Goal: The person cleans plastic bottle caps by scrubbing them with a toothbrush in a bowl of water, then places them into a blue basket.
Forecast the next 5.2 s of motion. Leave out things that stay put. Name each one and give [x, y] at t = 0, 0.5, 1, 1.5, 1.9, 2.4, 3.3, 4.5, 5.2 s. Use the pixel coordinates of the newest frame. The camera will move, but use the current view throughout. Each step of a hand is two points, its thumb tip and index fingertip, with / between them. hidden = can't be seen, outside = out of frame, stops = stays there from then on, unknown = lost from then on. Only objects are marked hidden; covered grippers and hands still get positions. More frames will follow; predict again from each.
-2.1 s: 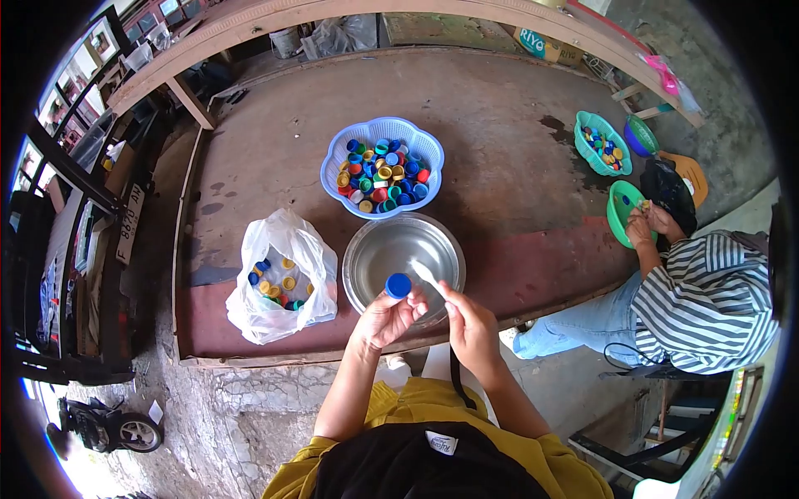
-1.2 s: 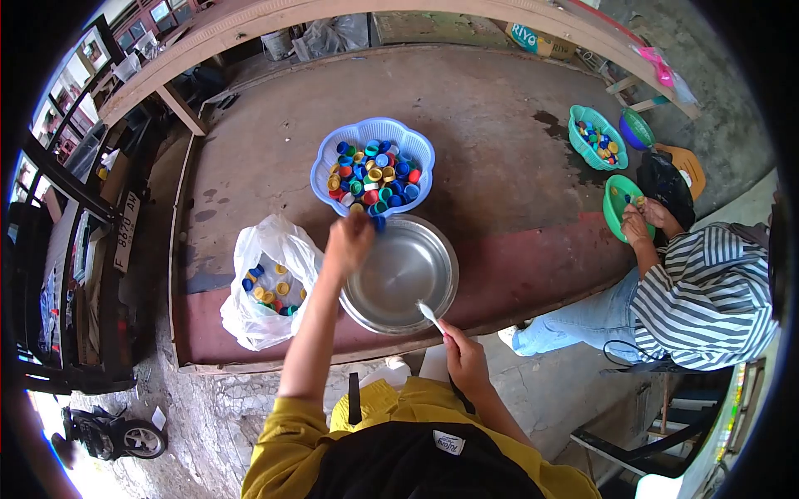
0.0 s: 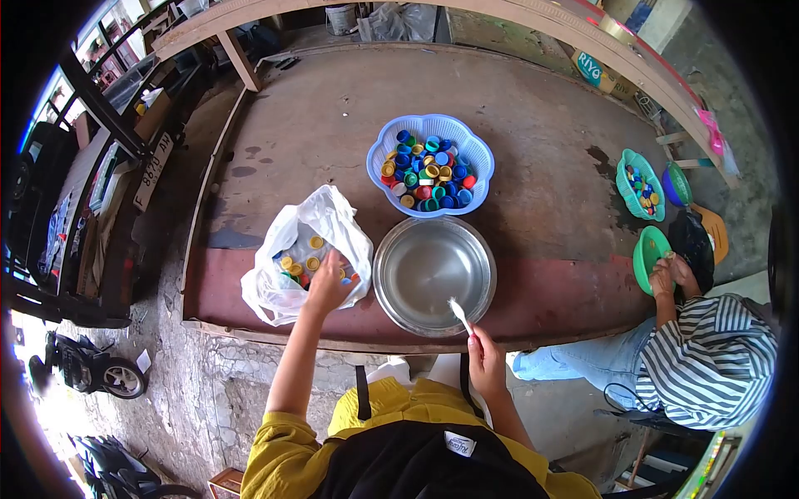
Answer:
white and pink toothbrush: [468, 326] [447, 286] [354, 212] [385, 208] [408, 220] [464, 347] [463, 350] [458, 356] [467, 353]
white plastic bag of caps: [306, 257] [307, 251] [305, 258] [318, 251] [327, 263] [324, 259] [316, 265] stops
left hand: [356, 280]/[342, 257] [324, 285]/[295, 261] [260, 254]/[268, 251] [290, 281]/[258, 236] [292, 294]/[247, 266] [301, 281]/[301, 270] [320, 259]/[319, 239] [331, 284]/[323, 266] [338, 265]/[328, 253]
right hand: [470, 339]/[470, 324] [420, 313]/[442, 301] [343, 225]/[351, 217] [356, 212]/[375, 209] [378, 244]/[400, 222] [443, 356]/[455, 348] [446, 357]/[458, 348] [444, 365]/[456, 356] [452, 360]/[464, 352]

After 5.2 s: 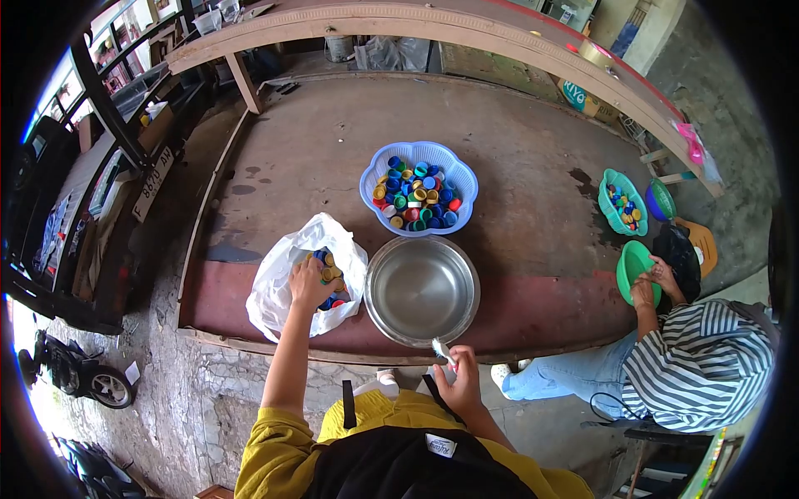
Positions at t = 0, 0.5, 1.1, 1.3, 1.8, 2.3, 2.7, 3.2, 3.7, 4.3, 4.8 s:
white and pink toothbrush: [451, 361] [480, 364] [486, 371] [486, 371] [482, 364] [490, 359] [489, 358] [474, 336] [445, 332] [461, 332] [461, 332]
yellow bottle cap: hidden hidden [425, 296] [425, 294] [446, 265] [441, 276] [439, 282] [435, 295] [429, 303] stops
left hand: [330, 281]/[321, 269] [340, 292]/[322, 279] [423, 303]/[427, 291] [421, 303]/[427, 288] [445, 276]/[449, 253] [442, 288]/[442, 271] [440, 297]/[442, 270] [433, 308]/[407, 255] [428, 315]/[395, 265] stops
right hand: [437, 367]/[448, 359] [461, 367]/[473, 372] [476, 382]/[483, 378] [476, 382]/[483, 378] [474, 372]/[481, 368] [482, 368]/[489, 363] [482, 366]/[488, 360] [476, 351]/[477, 332] [449, 348]/[445, 320] [461, 342]/[454, 315] [460, 337]/[457, 310]

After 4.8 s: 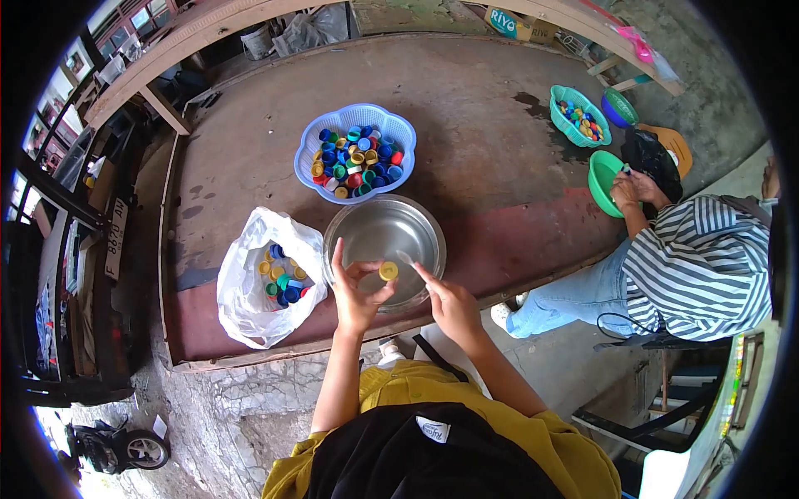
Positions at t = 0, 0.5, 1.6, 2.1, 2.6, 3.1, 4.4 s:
white and pink toothbrush: [431, 286] [436, 282] [415, 287] [412, 285] [413, 281] stops
left hand: [395, 282]/[340, 240] [390, 278]/[353, 242] [385, 274]/[387, 249] [376, 271]/[383, 255] [371, 272]/[380, 262] [375, 271]/[386, 262] [370, 267]/[380, 251]
right hand: [432, 291]/[418, 264] [433, 291]/[426, 262] [423, 302]/[412, 273] [418, 304]/[410, 273] [422, 291]/[413, 264] [426, 295]/[419, 262] [434, 295]/[422, 268]

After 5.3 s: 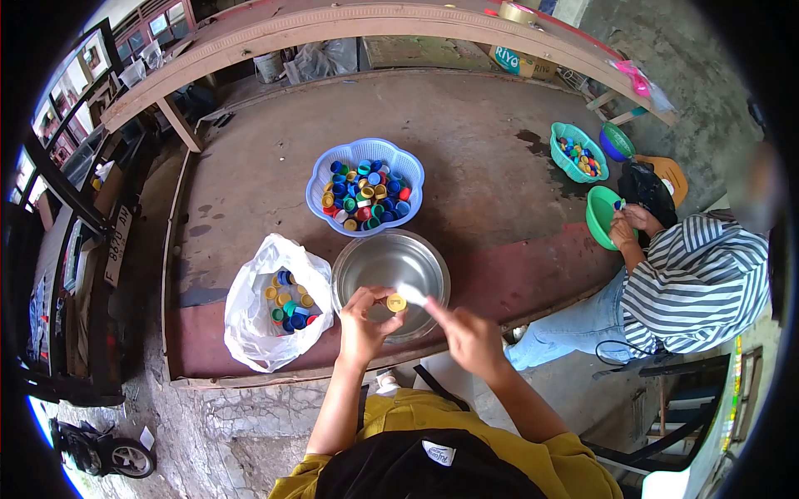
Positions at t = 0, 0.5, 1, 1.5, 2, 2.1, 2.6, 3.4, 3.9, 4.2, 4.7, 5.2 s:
white and pink toothbrush: [433, 308] [452, 310] [447, 326] [417, 339] [426, 345] [426, 346] [426, 349] [458, 336] [469, 340] [462, 340] [467, 340] [443, 324]
yellow bottle cap: hidden hidden hidden hidden hidden hidden hidden [390, 296] [395, 291] [398, 278] [399, 280] [403, 300]
left hand: [400, 313]/[391, 293] [399, 317]/[382, 278] [402, 266]/[386, 227] [301, 324]/[301, 322] [292, 308]/[283, 304] [290, 311]/[282, 304] [309, 307]/[301, 290] [393, 303]/[393, 289] [397, 300]/[394, 284] [399, 286]/[396, 260] [400, 293]/[392, 249] [406, 313]/[378, 268]
right hand: [445, 326]/[424, 303] [460, 325]/[447, 299] [454, 340]/[449, 318] [424, 353]/[419, 331] [433, 360]/[429, 338] [433, 361]/[429, 339] [433, 363]/[429, 342] [461, 350]/[461, 332] [469, 352]/[471, 335] [463, 353]/[464, 334] [467, 353]/[468, 334] [451, 342]/[446, 318]

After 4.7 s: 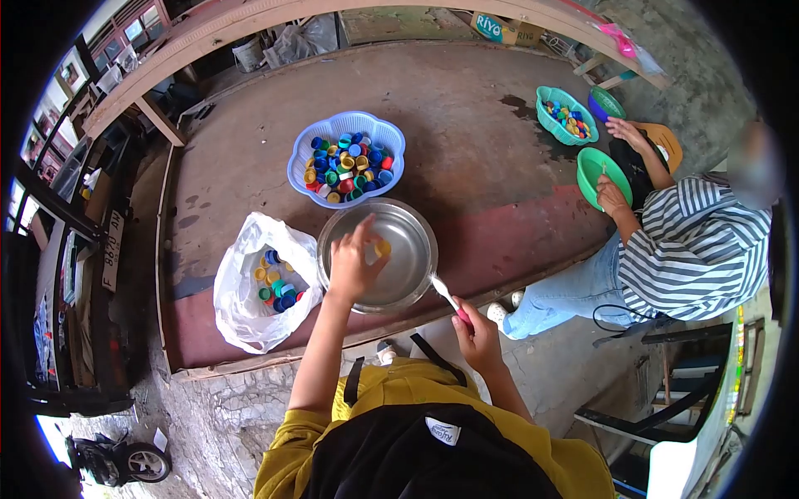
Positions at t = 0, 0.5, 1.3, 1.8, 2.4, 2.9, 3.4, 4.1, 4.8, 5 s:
white and pink toothbrush: [456, 306] [429, 290] [425, 267] [407, 262] [406, 266] [404, 269] [411, 270] [421, 267] [409, 271] [405, 272]
yellow bottle cap: [382, 248] [387, 268] [385, 257] [381, 256] [381, 259] [380, 261] [379, 257] [387, 265] [379, 262] [377, 263]
left hand: [385, 261]/[372, 217] [391, 281]/[360, 237] [392, 269]/[359, 235] [373, 260]/[366, 244] [372, 260]/[369, 243] [376, 262]/[367, 244] [379, 266]/[362, 235] [386, 273]/[330, 226] [379, 269]/[331, 230] [379, 269]/[347, 235]
right hand: [456, 320]/[456, 300] [438, 308]/[431, 284] [425, 281]/[411, 254] [416, 276]/[408, 252] [420, 280]/[413, 254] [415, 284]/[407, 257] [419, 284]/[410, 259] [428, 275]/[415, 252] [420, 282]/[410, 259] [416, 285]/[405, 261]

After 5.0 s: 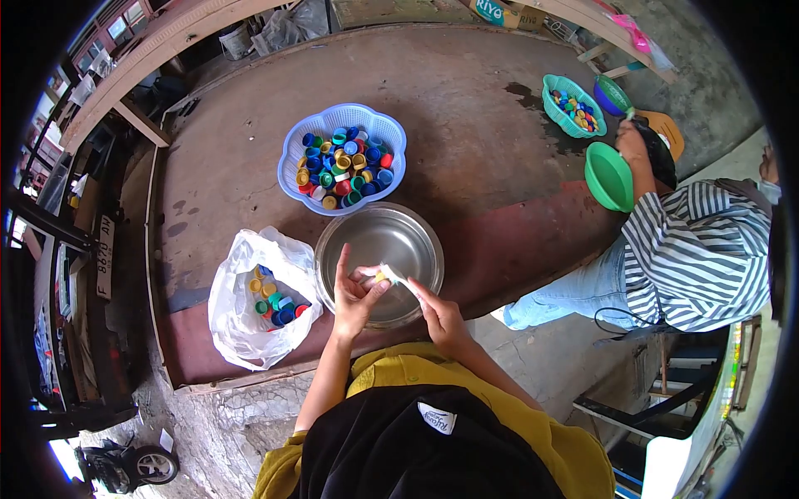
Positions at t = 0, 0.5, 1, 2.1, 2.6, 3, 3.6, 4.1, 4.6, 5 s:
white and pink toothbrush: [412, 289] [426, 280] [419, 281] [407, 294] [412, 290] [427, 274] [422, 316] [432, 293] [422, 291] [427, 274]
yellow bottle cap: [381, 277] [375, 276] [384, 279] [373, 281] [373, 276] [387, 272] [390, 298] [392, 295] [386, 293] [388, 289]
left hand: [383, 285]/[346, 246] [378, 283]/[360, 250] [386, 287]/[369, 256] [384, 290]/[380, 283] [380, 285]/[377, 277] [389, 282]/[385, 274] [391, 305]/[386, 284] [391, 303]/[394, 295] [387, 300]/[390, 297] [383, 300]/[387, 302]
right hand: [423, 302]/[411, 278] [436, 294]/[423, 268] [433, 295]/[418, 271] [424, 306]/[405, 283] [428, 303]/[407, 280] [432, 289]/[422, 260] [432, 332]/[420, 305] [443, 311]/[427, 284] [439, 304]/[420, 282] [439, 296]/[422, 274]

